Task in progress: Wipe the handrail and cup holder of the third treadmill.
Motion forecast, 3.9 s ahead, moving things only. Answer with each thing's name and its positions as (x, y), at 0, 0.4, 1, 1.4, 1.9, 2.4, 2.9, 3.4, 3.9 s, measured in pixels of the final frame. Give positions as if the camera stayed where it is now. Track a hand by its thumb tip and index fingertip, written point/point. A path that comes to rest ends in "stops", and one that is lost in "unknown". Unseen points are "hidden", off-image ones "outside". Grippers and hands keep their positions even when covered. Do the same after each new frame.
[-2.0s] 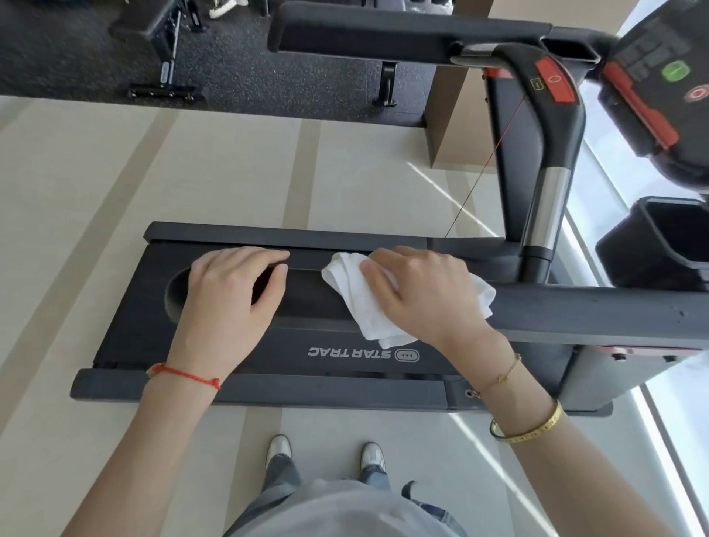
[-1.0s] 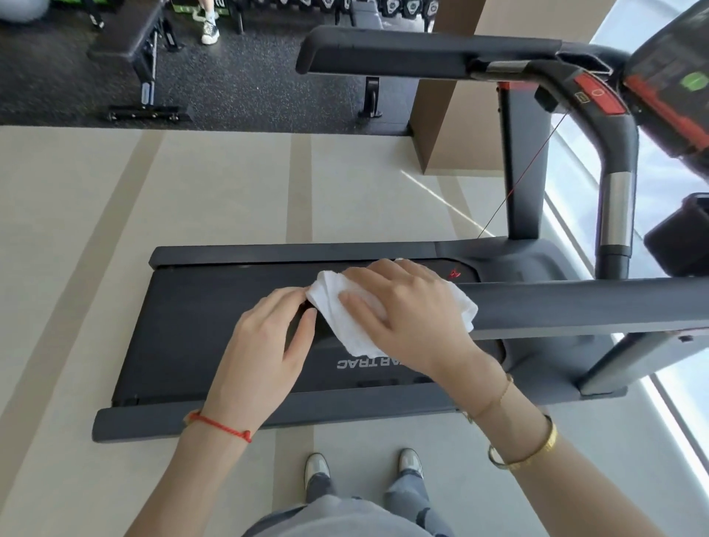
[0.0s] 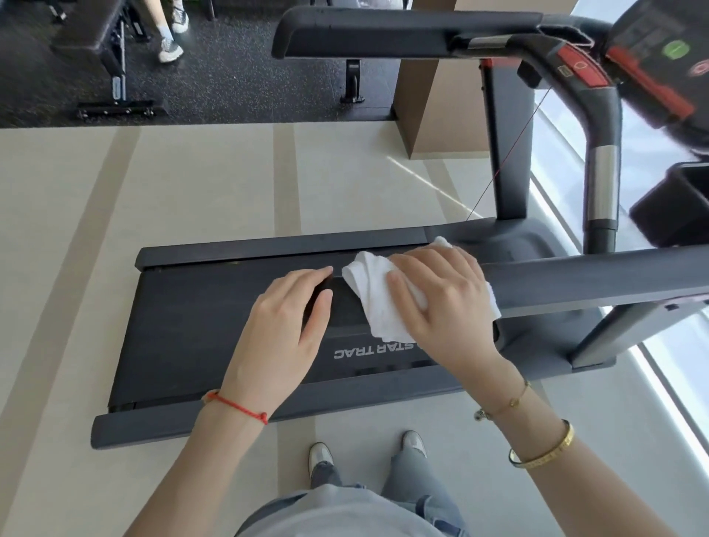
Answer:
white cleaning cloth: (399, 297) (493, 288) (645, 275) (682, 274) (671, 272) (637, 277) outside outside outside
left hand: (326, 294)/(330, 270) (416, 281)/(420, 265) (570, 266)/(559, 261) (579, 262)/(570, 261) (585, 259)/(571, 260) (586, 260)/(570, 261) (660, 259)/(647, 254) (702, 240)/(693, 234) outside/(687, 176)
right hand: (401, 267)/(397, 267) (503, 259)/(490, 256) (652, 236)/(647, 259) (693, 249)/(669, 245) (688, 242)/(664, 246) (652, 255)/(632, 247) outside/(706, 238) outside outside

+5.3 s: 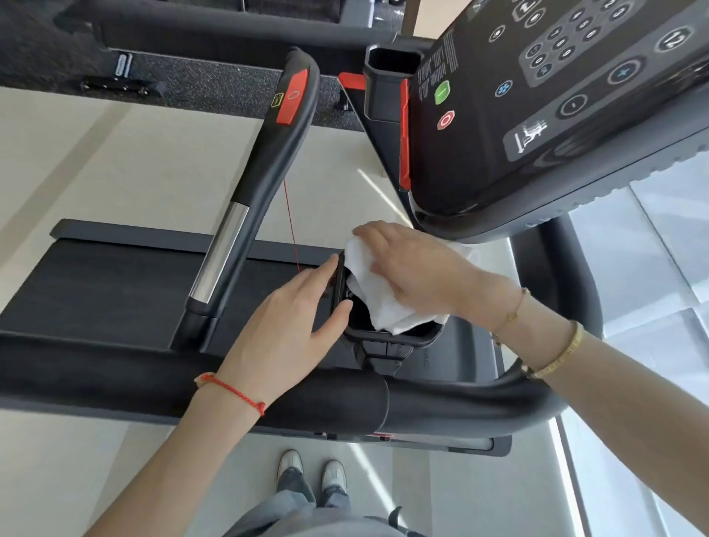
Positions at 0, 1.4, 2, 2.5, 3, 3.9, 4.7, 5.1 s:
white cleaning cloth: (390, 290) (421, 310) (393, 288) (409, 294) (418, 295) (384, 288) (420, 308) (421, 311)
right hand: (380, 268)/(356, 228) (414, 297)/(432, 281) (374, 270)/(344, 230) (403, 284)/(400, 229) (411, 280)/(426, 235) (374, 270)/(347, 233) (413, 301)/(436, 253) (476, 302)/(441, 275)

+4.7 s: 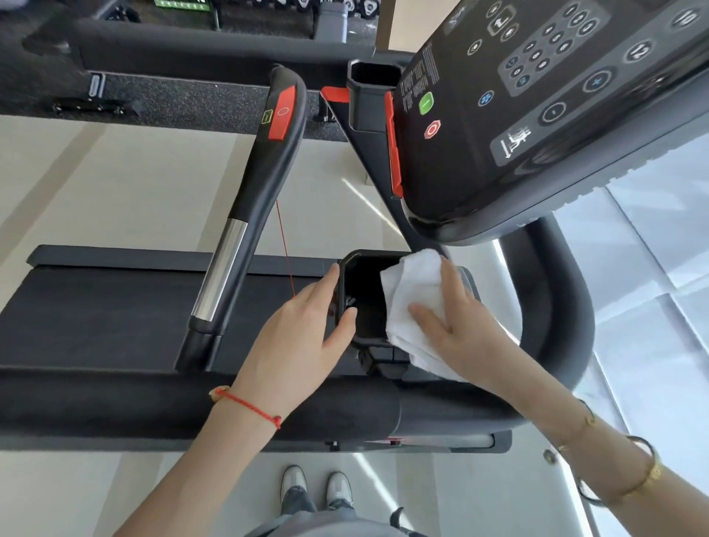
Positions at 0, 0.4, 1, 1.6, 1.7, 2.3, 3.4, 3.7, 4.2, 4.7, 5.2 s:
white cleaning cloth: (419, 310) (419, 314) (422, 346) (407, 356) (392, 356) (427, 353) (391, 290) (386, 294) (412, 303) (417, 317) (385, 291)
left hand: (353, 306)/(339, 252) (352, 305)/(340, 252) (335, 309)/(341, 263) (319, 306)/(334, 276) (321, 307)/(336, 279) (334, 308)/(339, 273) (351, 308)/(337, 255) (353, 308)/(338, 257) (354, 307)/(338, 247) stops
right hand: (412, 304)/(430, 256) (472, 300)/(436, 276) (416, 348)/(425, 292) (409, 354)/(402, 331) (372, 347)/(387, 331) (424, 336)/(438, 298) (386, 272)/(364, 238) (384, 271)/(350, 234) (411, 297)/(427, 261) (411, 306)/(432, 293) (373, 273)/(353, 241)

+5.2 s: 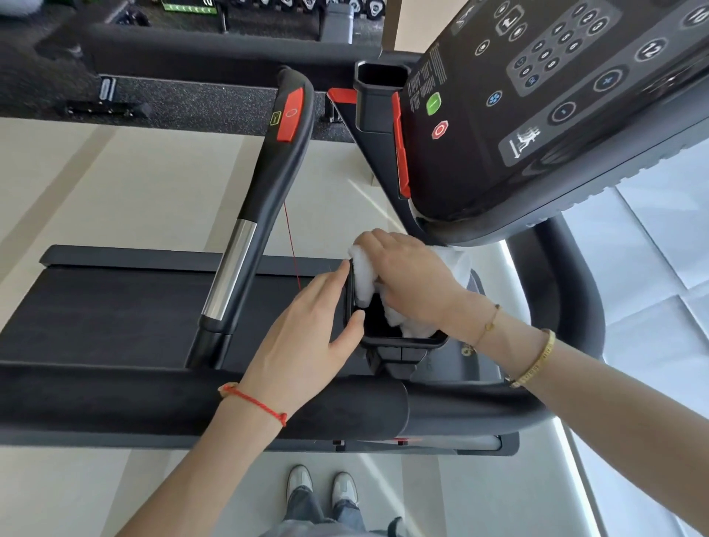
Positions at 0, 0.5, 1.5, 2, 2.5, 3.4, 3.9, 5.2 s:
white cleaning cloth: (393, 292) (399, 294) (423, 319) (446, 332) (399, 362) (436, 365) (427, 319) (425, 334)
left hand: (363, 310)/(351, 252) (363, 308)/(351, 252) (361, 308)/(350, 250) (360, 308)/(349, 252) (338, 293)/(347, 266) (353, 309)/(349, 264) (359, 314)/(350, 261) (361, 314)/(350, 263)
right hand: (382, 274)/(362, 243) (395, 276)/(384, 236) (422, 292)/(415, 310) (449, 310)/(441, 302) (353, 340)/(376, 327) (440, 360)/(438, 319) (436, 298)/(435, 280) (497, 325)/(446, 316)

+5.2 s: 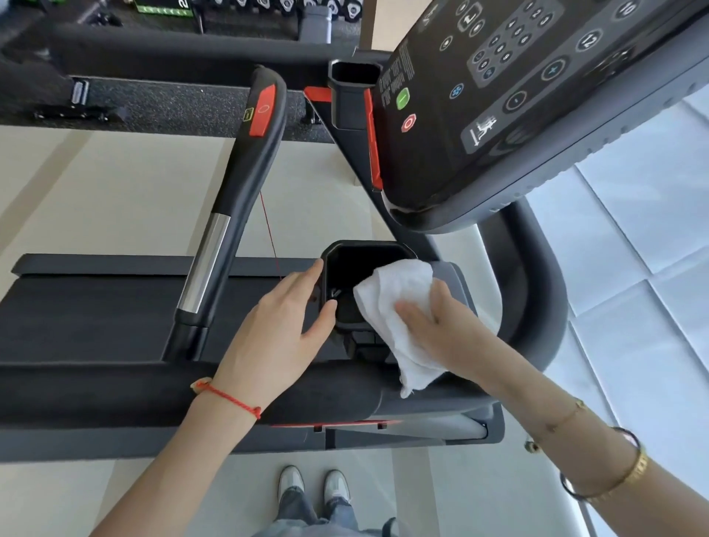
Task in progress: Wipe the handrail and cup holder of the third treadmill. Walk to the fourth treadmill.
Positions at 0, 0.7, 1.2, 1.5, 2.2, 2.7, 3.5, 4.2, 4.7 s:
white cleaning cloth: (399, 319) (396, 346) (405, 340) (371, 344) (340, 389) (122, 402) outside outside outside
left hand: (334, 301)/(323, 252) (321, 292)/(322, 253) (324, 294)/(321, 253) (316, 291)/(319, 256) (177, 358)/(194, 343) outside/(6, 364) outside outside outside
right hand: (465, 306)/(419, 300) (391, 343)/(376, 292) (401, 343)/(399, 324) (347, 329)/(370, 327) (285, 404)/(304, 347) (44, 396)/(104, 347) outside outside outside

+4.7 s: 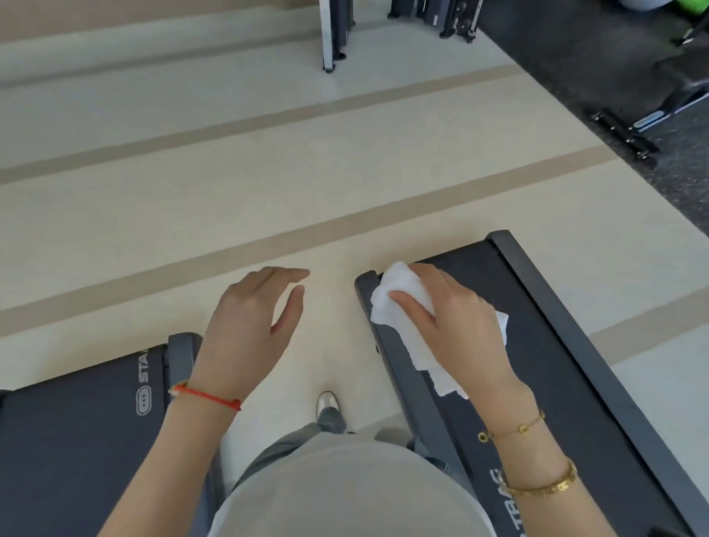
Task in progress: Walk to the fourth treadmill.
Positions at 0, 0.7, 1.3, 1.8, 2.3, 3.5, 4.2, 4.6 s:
white cleaning cloth: (421, 326) (387, 132) (437, 45) (507, 1) (614, 1) outside outside outside
left hand: (294, 292)/(303, 278) (303, 102)/(310, 102) (387, 8)/(393, 13) outside outside outside outside outside
right hand: (398, 292)/(408, 274) (376, 104)/(384, 109) (434, 21)/(442, 36) outside outside/(631, 3) outside outside outside

